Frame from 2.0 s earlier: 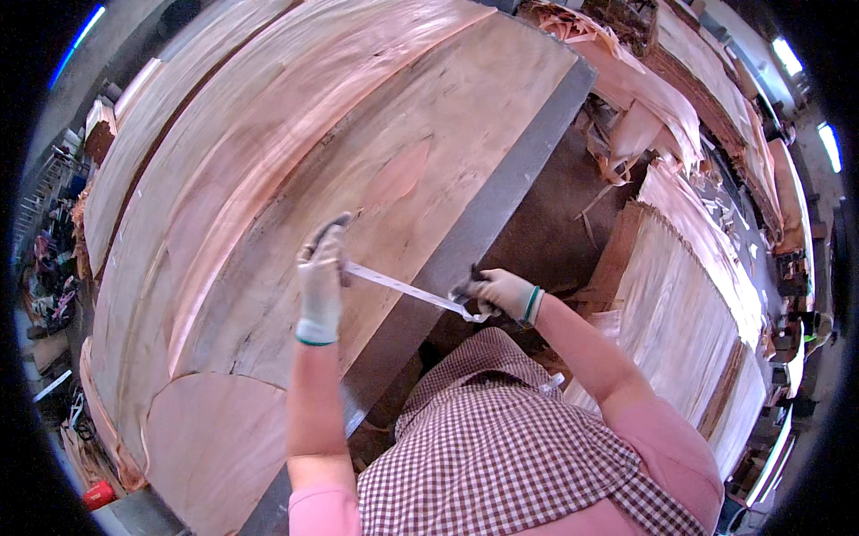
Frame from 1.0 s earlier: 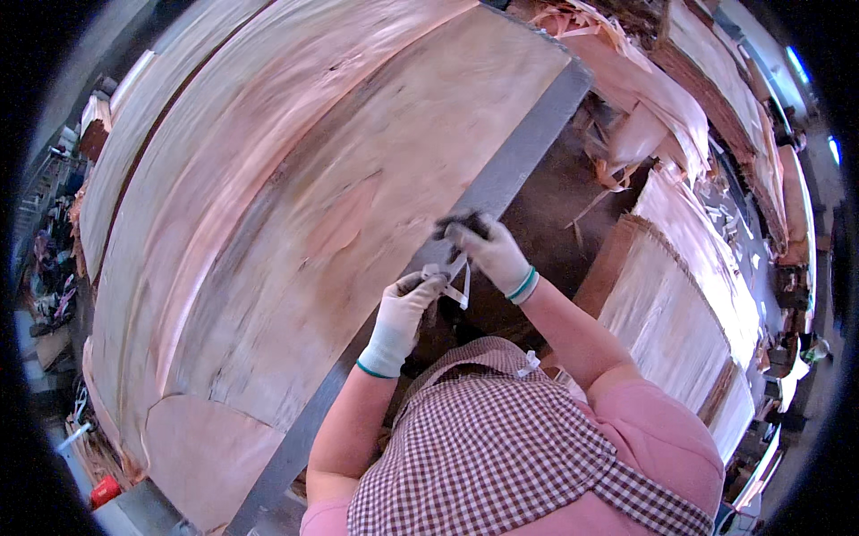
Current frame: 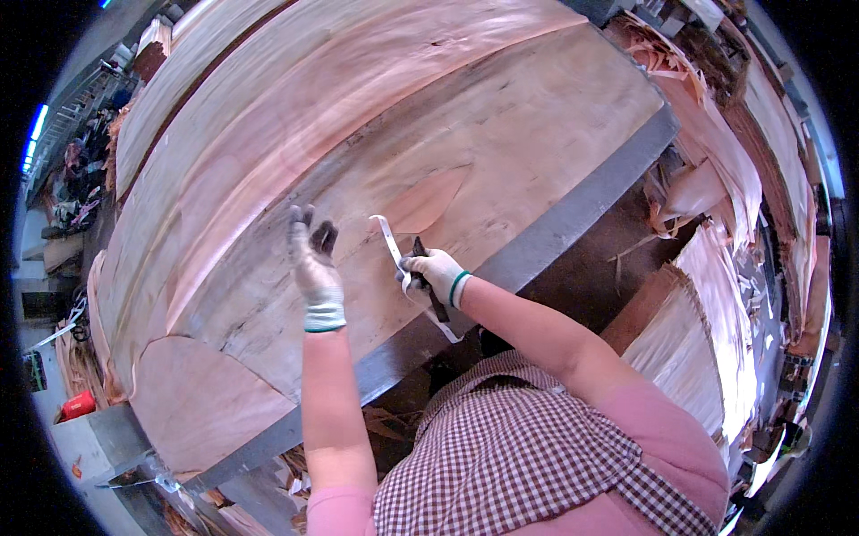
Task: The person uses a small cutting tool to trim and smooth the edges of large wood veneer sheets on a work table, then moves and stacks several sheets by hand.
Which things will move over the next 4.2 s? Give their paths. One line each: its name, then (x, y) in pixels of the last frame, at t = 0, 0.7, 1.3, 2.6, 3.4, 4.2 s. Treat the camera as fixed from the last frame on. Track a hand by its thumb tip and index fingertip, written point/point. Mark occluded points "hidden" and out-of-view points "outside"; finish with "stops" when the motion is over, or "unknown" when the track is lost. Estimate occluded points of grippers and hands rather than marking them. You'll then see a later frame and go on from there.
small black cutting knife: (428, 279) (438, 262) (495, 226) (316, 405) (295, 402) (247, 396)
white paper tape strip: (407, 275) (435, 288) (488, 240) (303, 395) (299, 416) (263, 427)
left hand: (298, 229)/(308, 215) (390, 240)/(384, 216) (442, 188)/(444, 158) (294, 410)/(285, 393) (266, 389)/(258, 374) (226, 355)/(215, 337)
right hand: (404, 260)/(401, 266) (436, 265)/(439, 261) (472, 216)/(473, 219) (309, 404)/(308, 401) (286, 404)/(288, 401) (229, 375)/(230, 374)

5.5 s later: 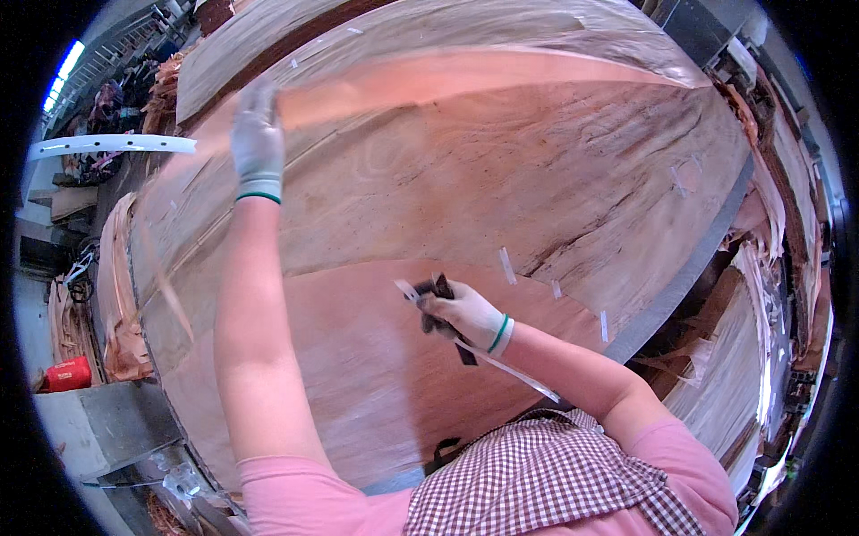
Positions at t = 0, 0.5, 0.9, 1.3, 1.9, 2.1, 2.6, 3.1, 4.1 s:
small black cutting knife: (452, 319) (406, 293) (437, 258) (316, 326) (284, 315) (306, 276) (350, 482) outside (192, 498)
white paper tape strip: (476, 351) (450, 331) (485, 308) (384, 363) (318, 357) (357, 316) (341, 438) (296, 534) (191, 495)
long pink veneer offcut: (429, 74) (412, 151) stops
left hand: (275, 104)/(273, 79) (366, 270)/(357, 247) (383, 265)/(362, 245) (288, 312)/(273, 292) (268, 316)/(256, 294) (271, 306)/(260, 286) (355, 506)/(345, 489) outside (178, 494)/(178, 491)
right hand: (421, 300)/(418, 305) (374, 276)/(376, 283) (430, 261)/(433, 256) (281, 306)/(288, 308) (275, 323)/(282, 325) (299, 279)/(305, 274) (355, 488)/(347, 486) outside (193, 504)/(194, 500)

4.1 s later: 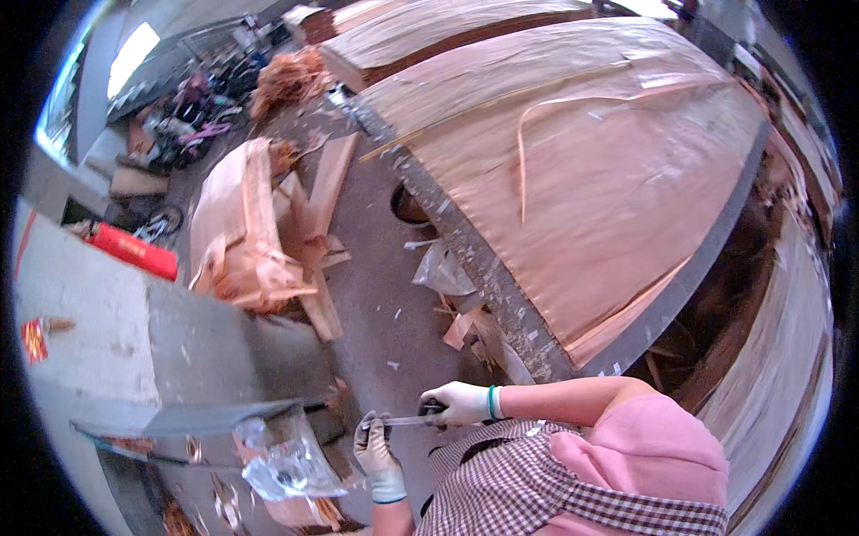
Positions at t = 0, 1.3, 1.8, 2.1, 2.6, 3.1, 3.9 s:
small black cutting knife: (432, 409) (470, 234) (476, 225) (479, 220) (463, 272) (448, 317) (529, 227)
white paper tape strip: (403, 421) (466, 289) (500, 241) (476, 222) (484, 266) (479, 270) hidden
long pink veneer offcut: (651, 84) (651, 84) (651, 84) (651, 84) (651, 84) (651, 84) (624, 66)
right hand: (431, 423)/(427, 418) (465, 233)/(472, 237) (505, 178)/(512, 189) (472, 213)/(476, 219) (473, 255)/(468, 271) (489, 315)/(477, 315) (519, 221)/(539, 232)

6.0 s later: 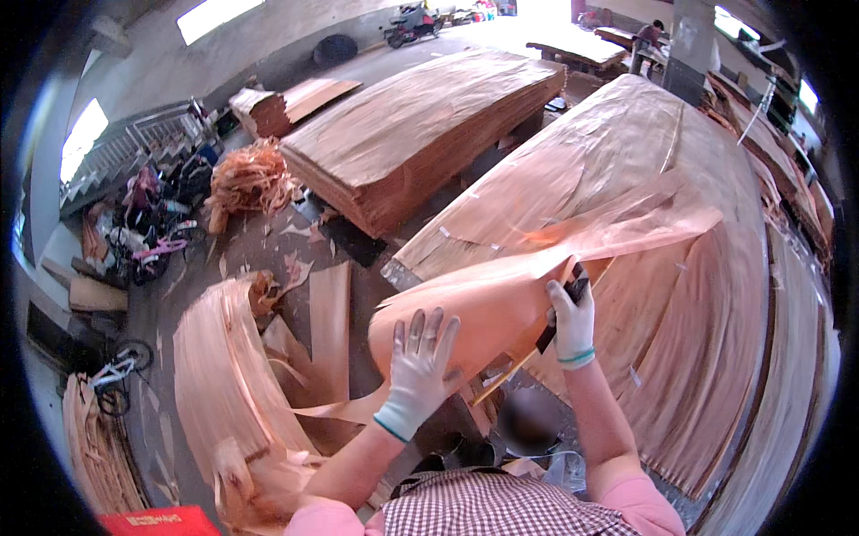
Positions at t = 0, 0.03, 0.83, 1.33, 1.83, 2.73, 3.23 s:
small black cutting knife: (560, 311) (556, 317) (369, 254) (174, 355) (416, 314) (589, 494) outside
long pink veneer offcut: (517, 288) (513, 289) (347, 323) (218, 392) (242, 376) stops
long bamboo pole: (503, 379) (503, 379) (503, 379) (503, 379) (503, 379) (704, 418) (740, 485)
left hand: (448, 358)/(447, 318) (440, 359)/(440, 320) (232, 460)/(228, 443) (234, 497)/(229, 490) (207, 449)/(198, 445) (523, 429)/(540, 427) (694, 481)/(701, 464)
right hand: (557, 282)/(566, 264) (557, 287)/(563, 269) (363, 203)/(360, 199) (174, 364)/(173, 358) (405, 316)/(411, 310) (576, 491)/(576, 490) outside

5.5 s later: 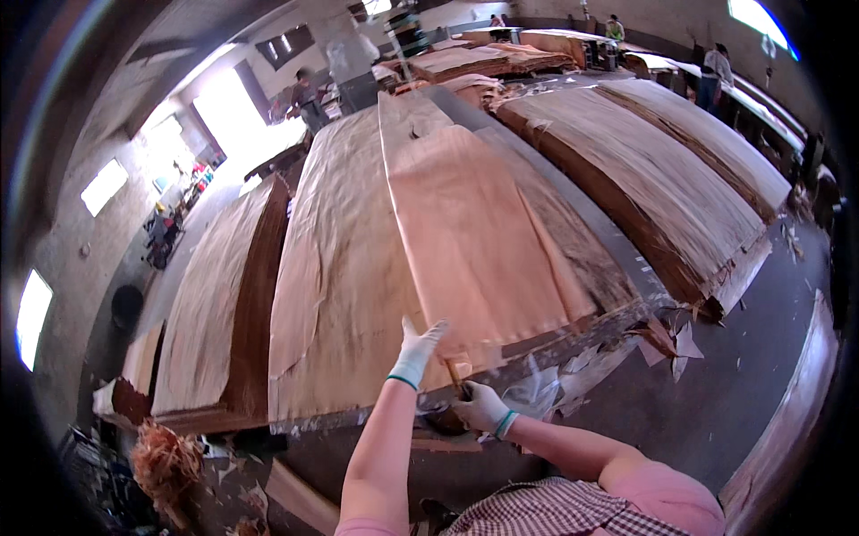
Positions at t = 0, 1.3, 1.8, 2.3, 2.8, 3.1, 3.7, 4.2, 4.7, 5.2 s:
small black cutting knife: (464, 391) hidden hidden hidden (214, 396) (202, 405) (219, 399) (224, 393) (222, 408) (231, 410)
large patched veneer sheet: (409, 228) (179, 331) (172, 325) (182, 328) (186, 327) (193, 340) (194, 333) (191, 328) (187, 330) (201, 343)
long bamboo pole: (452, 371) (140, 422) (134, 417) (142, 408) (155, 411) stops
grey-brown veneer scrap: hidden (140, 371) (193, 396) (176, 401) stops
left hand: (439, 321)/(409, 311) (151, 394)/(152, 389) (142, 389)/(143, 385) (151, 389)/(152, 385) (166, 392)/(166, 388) (163, 395)/(162, 393) (166, 391)/(168, 392) (168, 387)/(166, 388) (165, 390)/(163, 391) (162, 397)/(164, 397)
right hand: (448, 404)/(454, 404) (207, 438)/(213, 441) (273, 485)/(289, 487) (241, 426)/(241, 434) (213, 392)/(213, 393) (197, 400)/(203, 403) (217, 394)/(218, 397) (224, 388)/(224, 390) (223, 402)/(223, 403) (241, 401)/(242, 403)

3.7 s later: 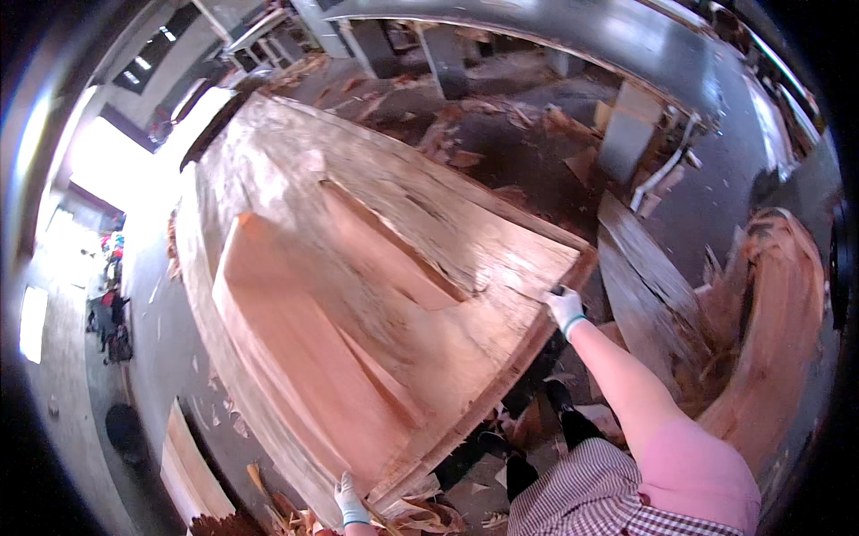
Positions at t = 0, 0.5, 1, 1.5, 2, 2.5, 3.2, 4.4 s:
small black cutting knife: (556, 291) (565, 261) (586, 285) (573, 294) (562, 301) (552, 400) (422, 431) (298, 500)
large patched veneer sheet: (349, 268) (332, 269) (332, 273) (370, 284) (382, 325) (363, 326) (325, 333) (325, 333)
long bamboo pole: (376, 516) (375, 520) (374, 524) (373, 527) (381, 524) (388, 520) (388, 520) (237, 434)
left hand: (347, 474)/(345, 473) (340, 463)/(341, 469) (345, 473)/(345, 481) (344, 496)/(341, 492) (354, 504)/(346, 498) (440, 433)/(395, 427) (346, 477)/(338, 463) outside
right hand: (539, 293)/(547, 295) (553, 258)/(555, 262) (571, 282)/(575, 281) (552, 280)/(553, 284) (555, 286)/(557, 288) (547, 383)/(546, 387) (423, 438)/(433, 428) (305, 513)/(306, 507)

